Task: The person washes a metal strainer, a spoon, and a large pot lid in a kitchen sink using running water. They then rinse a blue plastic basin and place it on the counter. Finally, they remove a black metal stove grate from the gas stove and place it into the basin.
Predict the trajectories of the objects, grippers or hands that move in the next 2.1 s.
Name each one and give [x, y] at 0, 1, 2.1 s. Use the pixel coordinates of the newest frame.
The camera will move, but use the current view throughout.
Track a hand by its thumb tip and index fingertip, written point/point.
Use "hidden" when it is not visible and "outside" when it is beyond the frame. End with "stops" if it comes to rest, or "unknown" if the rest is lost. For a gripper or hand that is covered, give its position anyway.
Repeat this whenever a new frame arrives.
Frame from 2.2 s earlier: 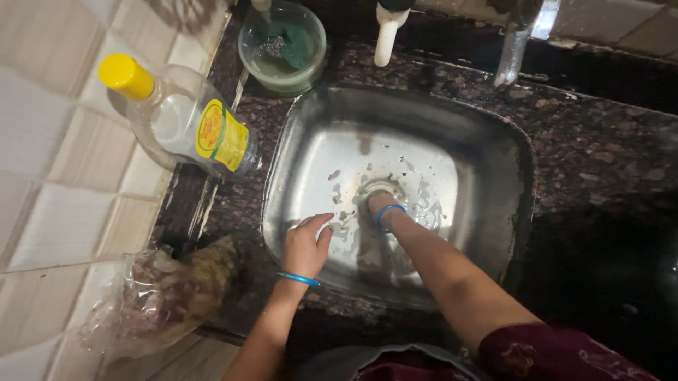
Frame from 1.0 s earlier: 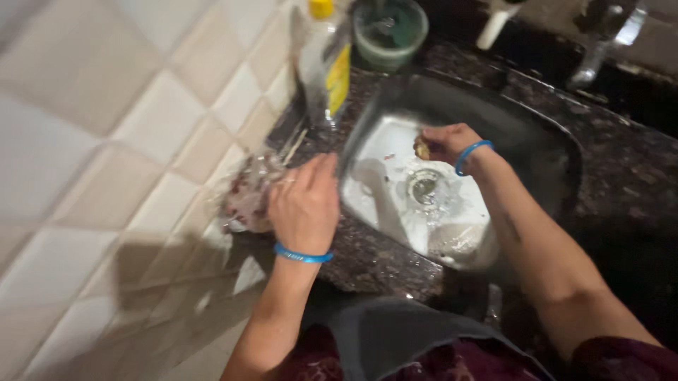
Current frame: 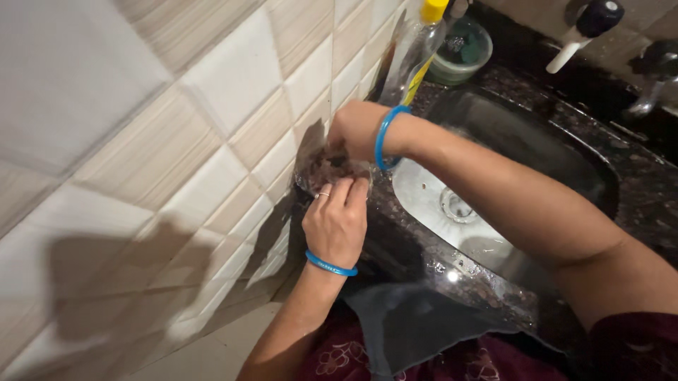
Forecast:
black tap knob: [599, 17] hidden [632, 15]
left hand: [361, 189]/[363, 179] [435, 194]/[444, 187] [571, 61]/[589, 29]
right hand: [350, 146]/[334, 147] [465, 198]/[465, 192] [486, 214]/[515, 212]

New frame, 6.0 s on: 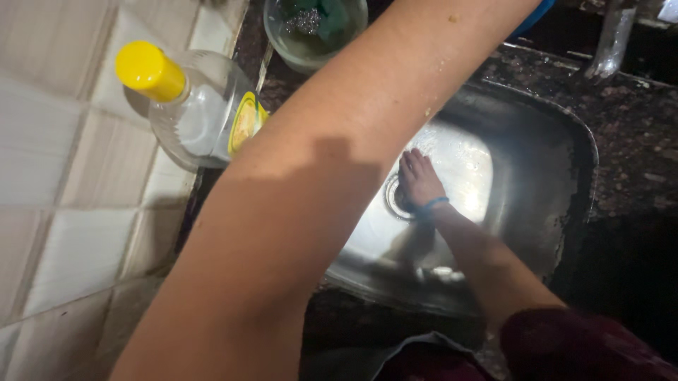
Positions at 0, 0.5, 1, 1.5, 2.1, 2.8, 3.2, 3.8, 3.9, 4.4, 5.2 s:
round metal sink strainer: [400, 197] [400, 197] [400, 197] [381, 191] hidden hidden hidden hidden hidden hidden hidden
clear plastic bag of vegetable peels: hidden hidden [172, 291] [172, 291] [172, 291] [77, 373] outside outside outside outside outside
right hand: [404, 180]/[402, 156] [393, 208]/[390, 177] [398, 207]/[398, 192] [400, 192]/[393, 187] [152, 328]/[110, 349] [124, 334]/[80, 335] outside [32, 366]/outside [57, 365]/outside [94, 358]/[47, 353] [78, 372]/outside

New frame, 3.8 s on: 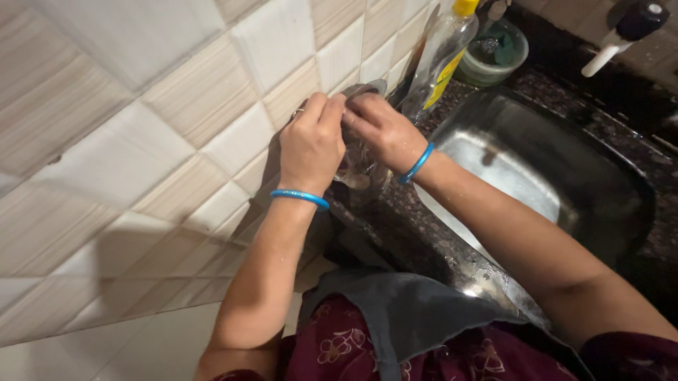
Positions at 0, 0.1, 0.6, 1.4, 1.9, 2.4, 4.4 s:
round metal sink strainer: [358, 102] [361, 101] [363, 106] [382, 92] [458, 70] [498, 169] [514, 210]
clear plastic bag of vegetable peels: [358, 171] [358, 171] [358, 171] [367, 157] [374, 165] stops
black tap knob: [642, 20] [642, 20] [642, 20] [642, 20] [642, 20] outside hidden
left hand: [337, 112]/[342, 98] [340, 110]/[344, 99] [338, 109]/[346, 95] [342, 107]/[351, 89] [400, 87]/[404, 72] [477, 155]/[474, 153] [484, 182]/[477, 172]
right hand: [362, 135]/[342, 113] [362, 144]/[339, 120] [368, 156]/[355, 139] [389, 146]/[389, 139] [451, 147]/[464, 110] [609, 14]/outside [568, 234]/[562, 215]

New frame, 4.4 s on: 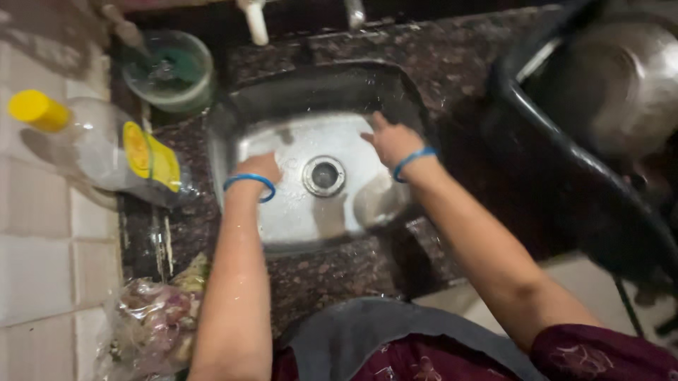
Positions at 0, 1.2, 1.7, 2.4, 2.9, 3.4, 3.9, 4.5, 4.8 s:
black plastic dish basket with utensils: [599, 132] [599, 132] [599, 132] outside outside outside outside outside outside
left hand: [289, 170]/[279, 162] [402, 173]/[401, 161] [424, 177]/[420, 156] [385, 173]/[370, 154] [535, 182]/[525, 137] [612, 264]/[582, 224] [630, 271]/[638, 218] [584, 260]/[603, 209] [564, 249]/[590, 212]
right hand: [378, 143]/[361, 132] [504, 260]/[500, 251] [506, 262]/[501, 254] [672, 279]/[626, 234] outside outside outside outside [531, 366]/[519, 361]

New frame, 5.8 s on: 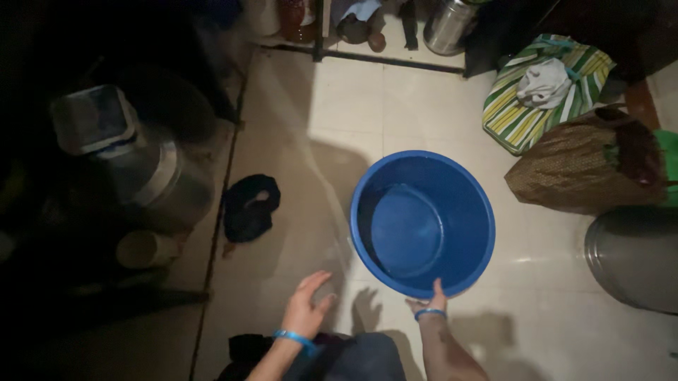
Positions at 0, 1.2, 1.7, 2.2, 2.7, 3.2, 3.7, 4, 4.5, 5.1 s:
blue plastic basin: [422, 223] [284, 170] hidden outside hidden outside outside outside outside outside
left hand: [332, 297]/[328, 273] outside unknown
right hand: [437, 274]/[425, 288] outside/[591, 344] unknown

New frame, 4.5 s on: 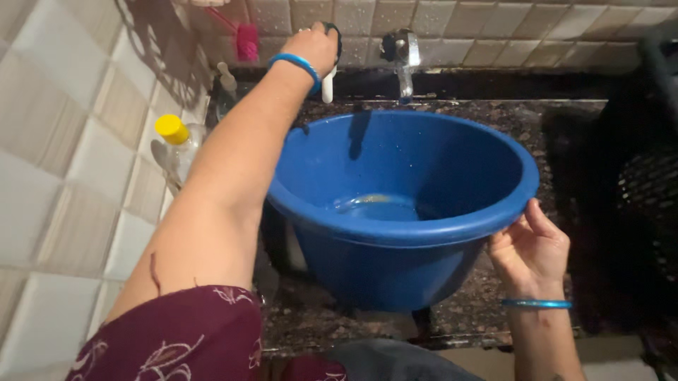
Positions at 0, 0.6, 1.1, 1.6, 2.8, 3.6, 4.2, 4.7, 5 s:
blue plastic basin: [400, 196] [409, 196] [407, 203] [404, 200] [420, 253] [403, 214] [419, 204] [416, 200] [408, 185]
left hand: [327, 50]/[326, 42] [348, 47]/[334, 34] [350, 57]/[337, 34] [352, 63]/[340, 29] [282, 172]/[283, 179] [295, 182]/[295, 122] [308, 216]/[287, 189] [311, 224]/[292, 195] [307, 247]/[286, 200]
right hand: [536, 198]/[516, 189] [552, 177]/[534, 176] [512, 139]/[508, 147] [439, 274]/[421, 237] [545, 352]/[527, 324] [464, 342]/[457, 302] [467, 341]/[432, 299] [442, 334]/[416, 292] [333, 306]/[319, 268]

